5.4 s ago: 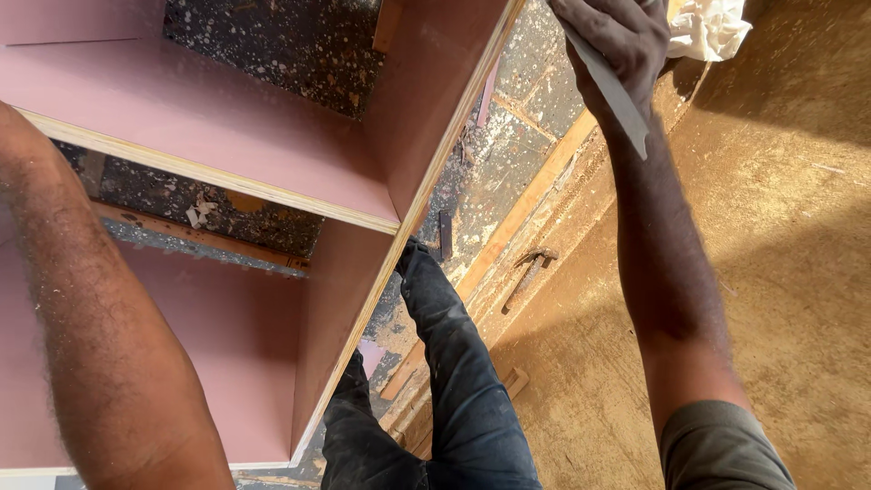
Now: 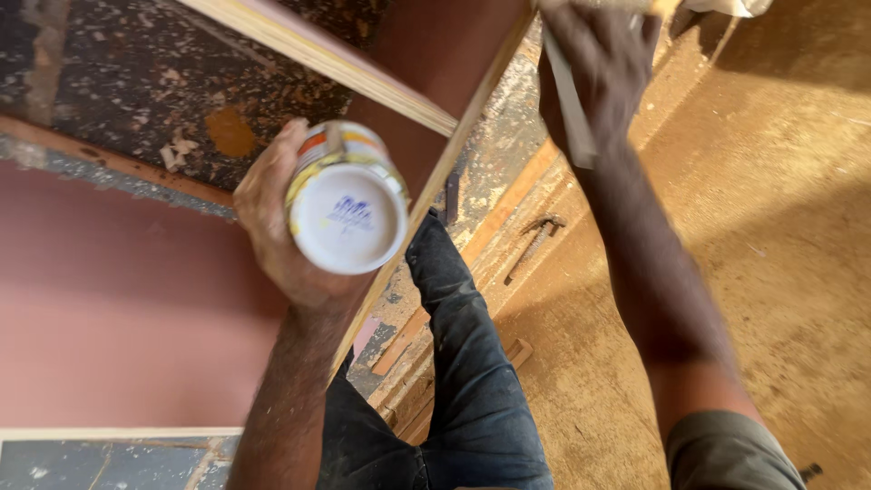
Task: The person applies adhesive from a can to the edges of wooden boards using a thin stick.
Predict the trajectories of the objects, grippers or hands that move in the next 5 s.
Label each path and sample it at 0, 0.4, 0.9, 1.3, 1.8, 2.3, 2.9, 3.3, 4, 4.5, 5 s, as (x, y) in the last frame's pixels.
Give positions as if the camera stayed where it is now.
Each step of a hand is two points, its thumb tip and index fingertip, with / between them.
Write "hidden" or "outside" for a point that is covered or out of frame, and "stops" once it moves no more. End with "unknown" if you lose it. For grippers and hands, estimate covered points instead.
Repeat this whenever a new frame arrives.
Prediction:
adhesive can with orange-striped label: (344, 161) (425, 110) (450, 167) (482, 189) (464, 184) (464, 183) (360, 144) (327, 234) (330, 265) (330, 275) (329, 288)
round metal can lid: (347, 218) (434, 144) (476, 177) (497, 134) (452, 99) (463, 101) (270, 65) (228, 198) (222, 251) (228, 265) (229, 279)
thin flat applicator stick: (566, 90) (639, 203) (617, 108) (595, 180) (574, 248) (535, 235) (659, 146) (703, 104) (663, 55) (678, 21) outside
left hand: (407, 196)/(286, 154) (458, 173)/(379, 93) (489, 217)/(425, 146) (495, 231)/(483, 179) (484, 209)/(420, 130) (480, 207)/(434, 145) (415, 182)/(261, 121) (374, 245)/(208, 249) (377, 273)/(220, 303) (377, 279)/(225, 315) (377, 283)/(227, 330)
right hand: outside (580, 188)/(581, 173) (547, 98)/(542, 72) (603, 15)/(598, 9) (523, 203)/(528, 206) (488, 185)/(491, 182) (603, 154)/(612, 157) (646, 74)/(649, 62) (618, 27)/(620, 22) unknown

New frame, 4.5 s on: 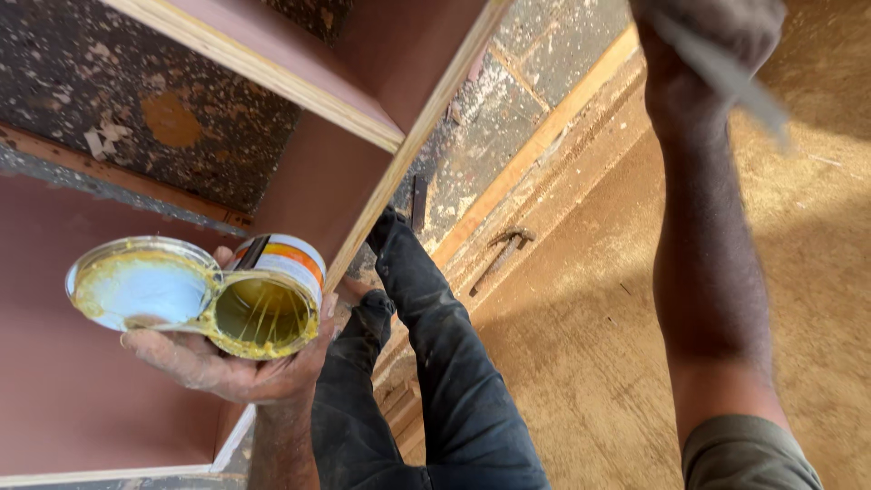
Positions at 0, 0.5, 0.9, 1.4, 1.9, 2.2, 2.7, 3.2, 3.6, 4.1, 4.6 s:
adhesive can with orange-striped label: (269, 298) (267, 313) (270, 316) (270, 317) (272, 317) (277, 314) (274, 315) (274, 318) (276, 311) (281, 311) (285, 309)
round metal can lid: (144, 286) (146, 303) (149, 309) (148, 313) (151, 310) (159, 307) (154, 309) (155, 313) (156, 305) (163, 306) (166, 303)
thin flat applicator stick: (626, 51) (645, 6) (671, 47) (609, 123) (606, 91) (604, 66) (554, 129) (607, 37) (562, 94) (547, 120) (558, 96)
left hand: (325, 302)/(133, 346) (325, 306)/(136, 363) (329, 309)/(139, 367) (328, 308)/(137, 369) (334, 306)/(141, 369) (340, 304)/(151, 365) (335, 307)/(142, 371) (340, 307)/(145, 373) (340, 308)/(146, 365) (342, 304)/(157, 366) (345, 297)/(162, 361)

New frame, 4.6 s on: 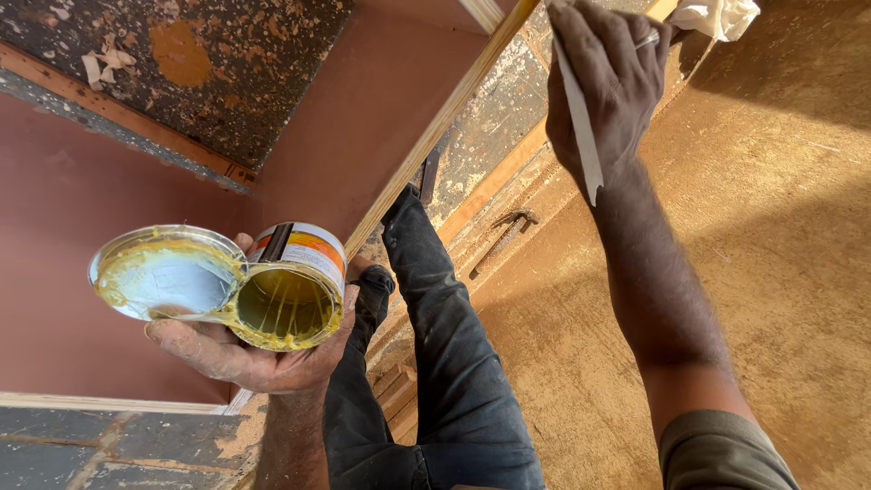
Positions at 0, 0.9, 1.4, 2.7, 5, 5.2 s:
adhesive can with orange-striped label: (290, 289) (297, 293) (301, 293) (313, 290) (349, 302) (341, 305)
round metal can lid: (167, 274) (179, 279) (191, 277) (207, 270) (275, 261) (266, 264)
thin flat applicator stick: (572, 95) (620, 103) (554, 115) hidden hidden (529, 32)
left hand: (348, 282)/(164, 332) (355, 288)/(169, 341) (352, 290)/(186, 336) (357, 293)/(211, 332) (389, 314)/(242, 320) (387, 316)/(236, 322)
right hand: (562, 26)/(563, 0) (570, 55)/(566, 35) (530, 50)/(529, 40) unknown

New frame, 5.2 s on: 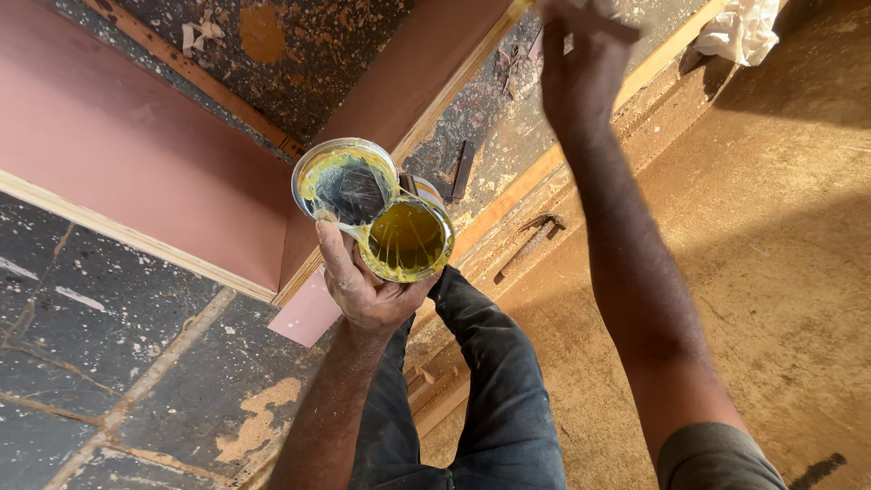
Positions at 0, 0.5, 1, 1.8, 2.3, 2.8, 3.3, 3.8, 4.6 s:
adhesive can with orange-striped label: (407, 231) (408, 232) (410, 231) (404, 234) (402, 234) (398, 235) (390, 237) (396, 239) (442, 175)
round metal can lid: (346, 182) (343, 185) (342, 184) (335, 188) (331, 189) (324, 190) (310, 196) (320, 200) (396, 116)
thin flat applicator stick: (588, 20) (608, 61) (616, 19) (566, 135) (516, 110) (540, 147) (524, 100) (574, 91) (535, 182)
left hand: (440, 257)/(318, 224) (445, 255)/(317, 230) (446, 253)/(316, 231) (446, 258)/(309, 234) (444, 255)/(307, 238) (438, 260)/(300, 242) (434, 253)/(288, 247) (439, 259)/(296, 247) (464, 191)/(382, 162)
right hand: (554, 5)/(546, 4) (557, 36)/(552, 20) (575, 2)/outside (545, 70)/(544, 51) (515, 61)/(513, 39) (527, 86)/(523, 80) (508, 62)/(507, 40) (545, 25)/(549, 1) (525, 175)/(523, 168)

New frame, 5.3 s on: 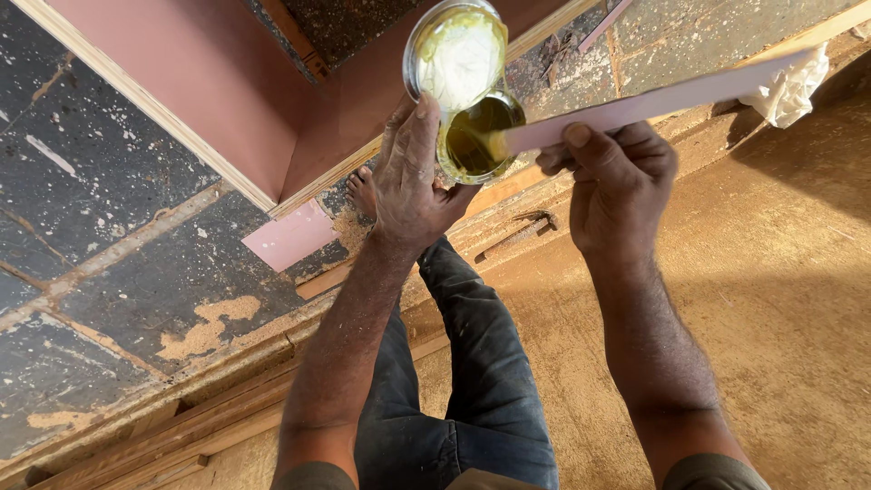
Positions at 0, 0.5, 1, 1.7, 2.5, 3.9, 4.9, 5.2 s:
adhesive can with orange-striped label: (479, 139) (371, 163) (363, 189) (358, 199) (345, 208) (326, 226) (325, 229) (316, 230)
round metal can lid: (456, 57) (292, 95) (285, 124) (280, 139) (264, 151) (244, 177) (241, 182) (231, 183)
thin flat applicator stick: (651, 105) (690, 141) (602, 129) (573, 133) (542, 138) (560, 72) (563, 65) (511, 106)
left hand: (490, 167)/(428, 106) (418, 192)/(271, 156) (401, 206)/(260, 180) (401, 227)/(251, 185) (389, 229)/(234, 204) (383, 248)/(218, 221) (381, 242)/(218, 233) (375, 245)/(208, 230)
right hand: (580, 130)/(577, 131) (617, 114)/(628, 108) (573, 86)/(574, 77) outside (538, 85)/(535, 85) (551, 60)/(549, 39) (560, 61)/(558, 40) (501, 104)/(497, 91)

